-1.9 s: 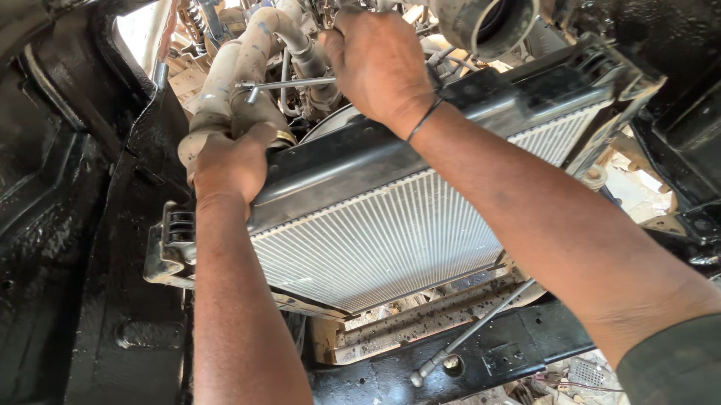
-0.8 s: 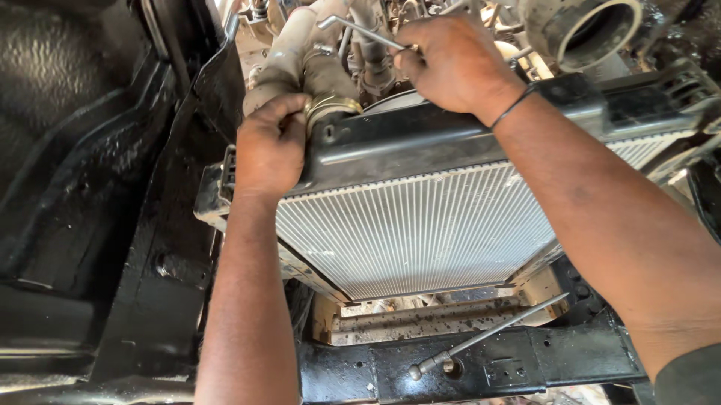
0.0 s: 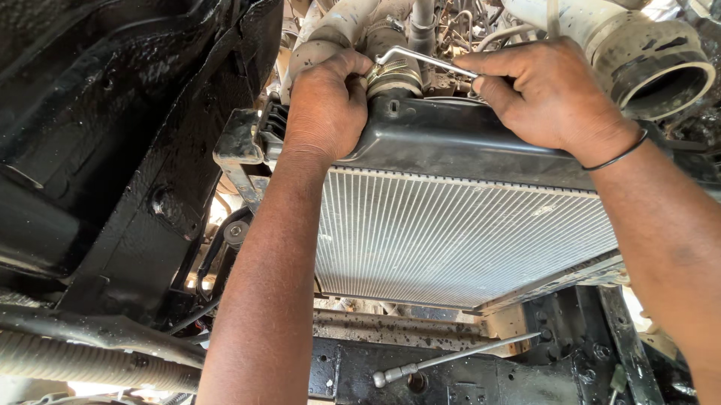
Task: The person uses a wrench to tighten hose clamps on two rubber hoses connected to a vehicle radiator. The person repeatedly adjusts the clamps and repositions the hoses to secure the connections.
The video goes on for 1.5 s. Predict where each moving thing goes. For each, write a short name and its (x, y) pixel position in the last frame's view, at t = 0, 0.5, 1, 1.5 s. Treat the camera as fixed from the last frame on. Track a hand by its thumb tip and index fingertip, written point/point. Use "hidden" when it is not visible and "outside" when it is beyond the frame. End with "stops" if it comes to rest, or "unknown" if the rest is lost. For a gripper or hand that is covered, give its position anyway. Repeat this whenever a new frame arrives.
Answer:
right hand: (478, 88)/(460, 62) (481, 95)/(463, 73) (474, 100)/(451, 78) (487, 104)/(463, 82)

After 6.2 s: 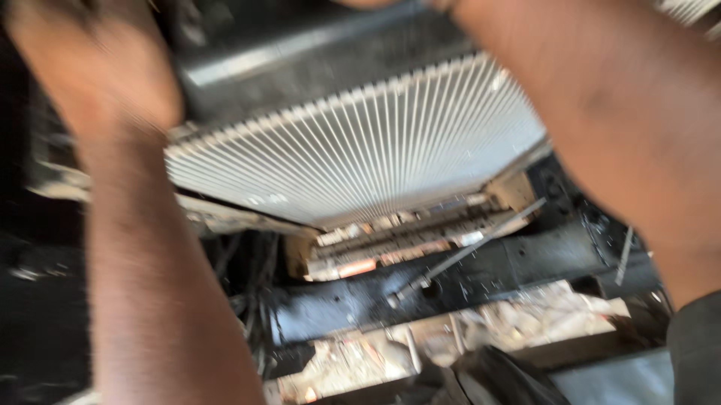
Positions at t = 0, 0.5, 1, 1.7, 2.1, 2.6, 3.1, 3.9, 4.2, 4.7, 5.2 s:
left hand: (118, 22)/(137, 25) (116, 65)/(123, 70) (356, 369)/(359, 371) outside outside (243, 371)/(237, 371) unknown

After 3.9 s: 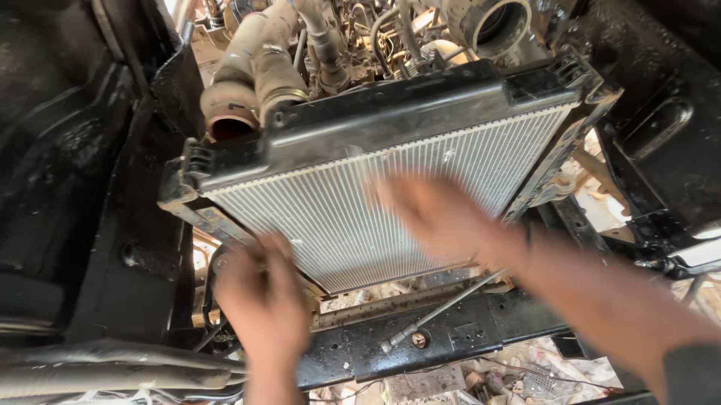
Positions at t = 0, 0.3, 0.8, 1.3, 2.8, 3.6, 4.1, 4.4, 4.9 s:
small silver combination spanner: hidden (301, 47) (324, 52) (314, 63) (290, 40) (299, 34) (310, 27) (308, 32) (282, 46)
brass-coloured wire hose clamp: (283, 97) (283, 97) (283, 97) (298, 84) (280, 81) (287, 80) (289, 78) (290, 81) (281, 77)
left hand: (273, 245)/(285, 255) (266, 91)/(253, 104) (267, 79)/(268, 64) (273, 90)/(270, 79) (259, 84)/(268, 73) (263, 80)/(270, 74) stops
right hand: (381, 188)/(375, 197) (310, 51)/(316, 57) (339, 65)/(340, 71) (326, 70)/(332, 76) (288, 55)/(276, 50) (304, 45)/(287, 23) outside/(314, 15) (308, 7)/(307, 27) (269, 53)/(277, 61)

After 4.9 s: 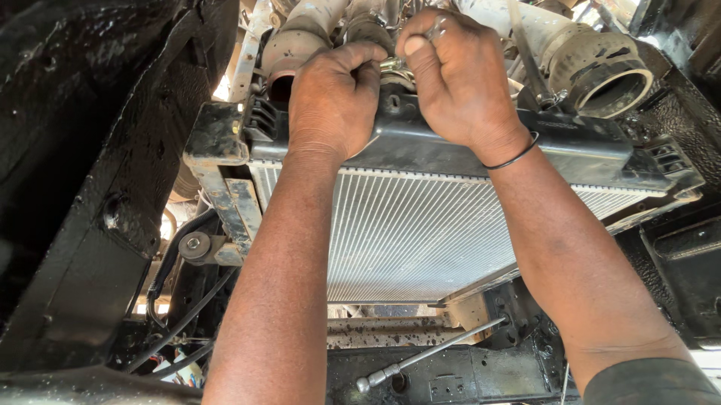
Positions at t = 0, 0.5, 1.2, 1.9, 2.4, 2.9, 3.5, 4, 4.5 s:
small silver combination spanner: (428, 36) (410, 42) (425, 21) (411, 38) (400, 36) (399, 39) (399, 43) (406, 46) (413, 49)
right hand: (411, 38)/(409, 50) (402, 50)/(402, 60) outside/(436, 16) (396, 48)/(403, 60) (408, 15)/(412, 27) (397, 33)/(398, 51) (397, 28)/(398, 46) (421, 38)/(422, 51) (421, 31)/(422, 28)

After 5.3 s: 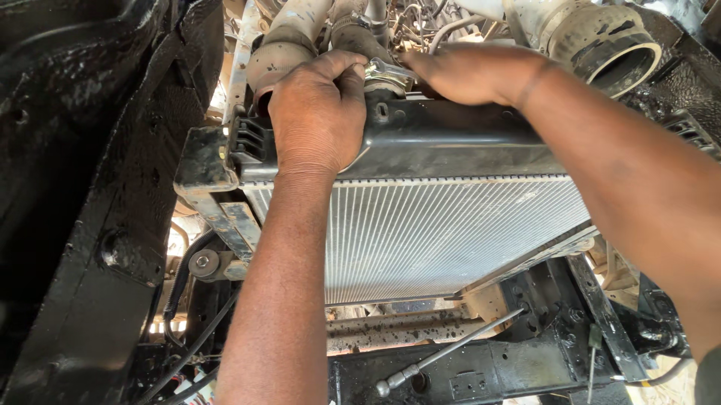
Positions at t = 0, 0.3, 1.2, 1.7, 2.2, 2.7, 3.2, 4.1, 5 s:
small silver combination spanner: (408, 73) (404, 70) (406, 38) (421, 41) (422, 33) (423, 23) (424, 14) (395, 53) (428, 27)
left hand: (356, 67)/(360, 63) (349, 67)/(356, 61) (346, 76)/(345, 80) (348, 79)/(344, 87) (347, 80)/(347, 79) (355, 77)/(352, 70) (352, 78)/(346, 71) (353, 72)/(354, 62) (374, 63)/(377, 57)
right hand: (411, 56)/(435, 78) (396, 89)/(446, 115) (428, 46)/(406, 27) (421, 42)/(408, 37) (387, 65)/(381, 75) (391, 65)/(391, 74) (429, 34)/(402, 2) (406, 49)/(391, 37) (411, 24)/(415, 40)

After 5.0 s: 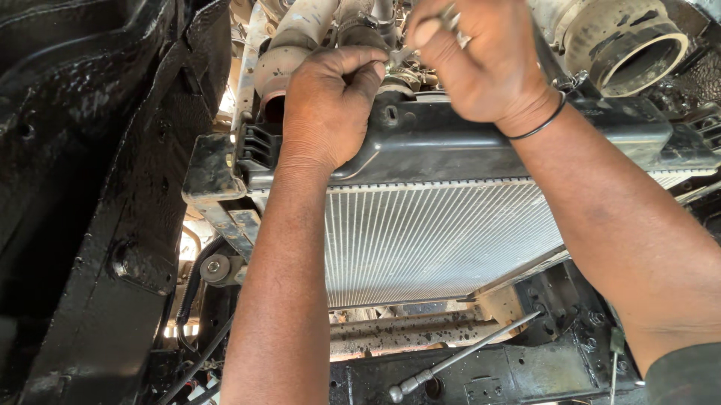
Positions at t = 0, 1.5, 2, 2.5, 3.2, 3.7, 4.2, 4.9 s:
small silver combination spanner: (437, 27) (400, 47) (397, 45) hidden hidden (421, 34) (429, 65) (418, 19)
left hand: (383, 63)/(385, 57) (379, 56)/(385, 54) (375, 60)/(381, 61) (382, 59)/(384, 55) (381, 55)/(385, 51) stops
right hand: (419, 25)/(424, 40) (414, 31)/(418, 44) (410, 28)/(421, 39) (412, 34)/(417, 54) unknown

